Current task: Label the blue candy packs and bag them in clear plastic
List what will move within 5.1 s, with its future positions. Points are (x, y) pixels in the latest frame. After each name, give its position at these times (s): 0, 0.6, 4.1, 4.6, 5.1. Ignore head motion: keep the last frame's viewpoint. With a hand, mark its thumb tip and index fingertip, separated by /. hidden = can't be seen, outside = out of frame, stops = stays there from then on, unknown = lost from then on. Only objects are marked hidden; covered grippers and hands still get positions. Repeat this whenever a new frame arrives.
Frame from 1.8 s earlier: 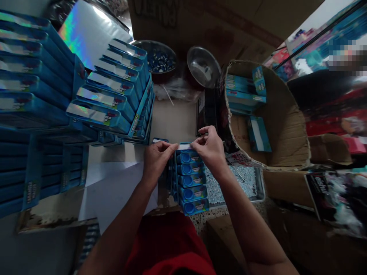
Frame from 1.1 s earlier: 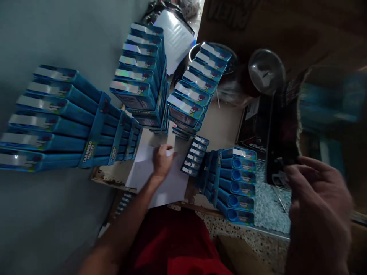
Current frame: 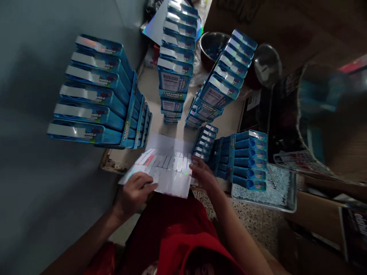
used label backing sheet: (161, 171) (196, 169) hidden hidden hidden
holographic label sheet: (158, 27) (158, 27) (177, 5) (186, 91) (196, 187)
left hand: (152, 184)/(158, 187) (154, 177)/(157, 174) unknown
right hand: (191, 164)/(190, 158) (219, 185)/(218, 173) outside/(200, 4) unknown

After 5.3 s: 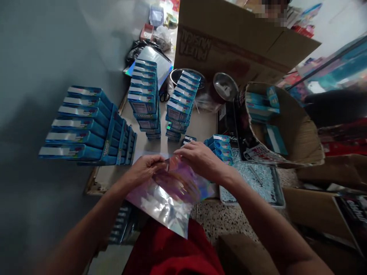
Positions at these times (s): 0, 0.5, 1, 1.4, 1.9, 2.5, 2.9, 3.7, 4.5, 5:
holographic label sheet: (169, 195) (171, 185) (164, 194) (179, 193) (181, 202) (172, 199) (169, 192) (164, 188) (159, 183) (161, 178)
left hand: (168, 164)/(165, 171) (174, 175)/(175, 173) (180, 188)/(179, 190) (176, 183)/(177, 188) (175, 192)/(176, 195) (172, 190)/(171, 196) (162, 189)/(162, 186) (158, 183)/(155, 183) (139, 171)/(139, 176) (136, 171)/(137, 175)
right hand: (187, 157)/(176, 154) (184, 175)/(183, 168) (187, 190)/(187, 193) (190, 184)/(188, 186) (181, 191)/(185, 196) (177, 188)/(176, 190) (179, 185)/(179, 191) (162, 182)/(162, 185) (141, 174)/(138, 170) (143, 186)/(145, 187)

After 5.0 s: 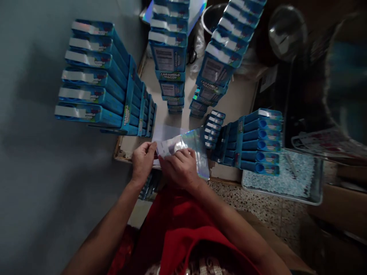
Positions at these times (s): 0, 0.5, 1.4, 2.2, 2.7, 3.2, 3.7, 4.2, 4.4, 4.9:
holographic label sheet: (182, 155) (205, 163) (220, 139) (220, 139) (220, 139) (220, 139) (190, 159) (188, 157) (184, 158) (181, 156)
holographic label strip: hidden (259, 144) (267, 122) (262, 123) stops
holographic label strip: hidden (289, 185) hidden hidden (273, 135) (260, 132) (262, 134) stops
left hand: (156, 144)/(156, 148) (197, 134)/(193, 129) (260, 119)/(250, 126) (265, 125)/(254, 119) (270, 133)/(259, 140) (257, 131)/(250, 135) (173, 146)/(172, 141) (171, 143)/(169, 150) (166, 146)/(166, 152) (166, 143)/(167, 148)
right hand: (163, 161)/(165, 161) (281, 147)/(276, 152) (281, 120)/(277, 126) (301, 109)/(305, 119) (286, 130)/(293, 128) (270, 130)/(287, 131) (269, 147)/(280, 145) (174, 148)/(174, 141) (172, 157)/(170, 147) (175, 158)/(175, 156)

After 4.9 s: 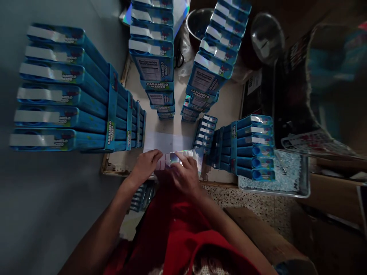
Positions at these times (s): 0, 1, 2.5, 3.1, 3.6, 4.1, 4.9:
holographic label sheet: (178, 167) (175, 163) (175, 161) (173, 158) (170, 161) stops
holographic label strip: hidden hidden hidden (174, 172) (211, 165) (266, 162) (260, 151)
left hand: (161, 154)/(162, 159) (167, 151)/(166, 151) (166, 148)/(166, 151) (169, 137)/(169, 139) (204, 157)/(204, 157) (259, 159)/(250, 164) (243, 149)/(232, 144)
right hand: (172, 169)/(171, 167) (171, 175)/(172, 175) (166, 169)/(165, 165) (178, 173)/(179, 174) (227, 167)/(224, 173) (282, 161)/(276, 165) (292, 146)/(298, 152)

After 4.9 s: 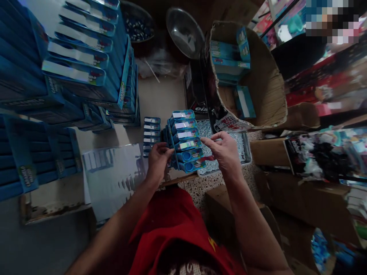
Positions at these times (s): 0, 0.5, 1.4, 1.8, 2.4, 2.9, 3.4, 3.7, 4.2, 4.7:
holographic label sheet: (115, 180) (115, 180) (115, 180) (117, 182) (118, 180) (112, 189) (116, 183) stops
holographic label strip: hidden (195, 168) (188, 158) stops
left hand: (173, 148)/(166, 145) (191, 170)/(184, 175) (172, 157)/(164, 149) (104, 158)/(102, 150) (105, 157)/(102, 153) (100, 165)/(100, 160) (102, 163)/(101, 165) (102, 163)/(102, 168) (98, 165)/(100, 169) (96, 165)/(100, 169)
right hand: (200, 137)/(210, 139) (196, 149)/(204, 148) (207, 152)/(211, 151) (159, 192)/(164, 193) (118, 160)/(112, 152) (124, 157)/(122, 158) (117, 155)/(113, 150) (106, 164)/(100, 159) (106, 172)/(98, 162) (108, 171)/(96, 166)

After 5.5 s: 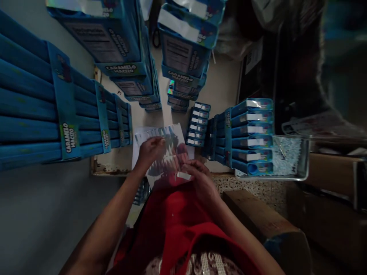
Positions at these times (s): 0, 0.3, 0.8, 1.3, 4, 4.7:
bundle of six blue candy packs: (252, 137) (252, 137) (252, 137) (252, 137) (203, 120) (202, 122)
holographic label sheet: (161, 155) (169, 157) stops
holographic label strip: (253, 103) (253, 103) (253, 103) (253, 103) (210, 92) (218, 91)
holographic label strip: (255, 117) (255, 117) (255, 117) (255, 117) (203, 104) (203, 104)
holographic label strip: (255, 129) (255, 129) (255, 129) (255, 129) (201, 113) (201, 114)
holographic label strip: (256, 142) (256, 142) (256, 142) (256, 142) (199, 123) (199, 124)
holographic label strip: (254, 157) (254, 157) (254, 157) (254, 157) (198, 132) (196, 134)
holographic label strip: (184, 176) (193, 169) (204, 165) (217, 174) (193, 141) (194, 143)
holographic label strip: hidden hidden hidden hidden (226, 168) (271, 125)
right hand: (185, 166)/(186, 165) (205, 172)/(204, 168) (223, 176)/(222, 175) (239, 190)/(237, 189) (235, 143)/(226, 140) (288, 129)/(288, 121)

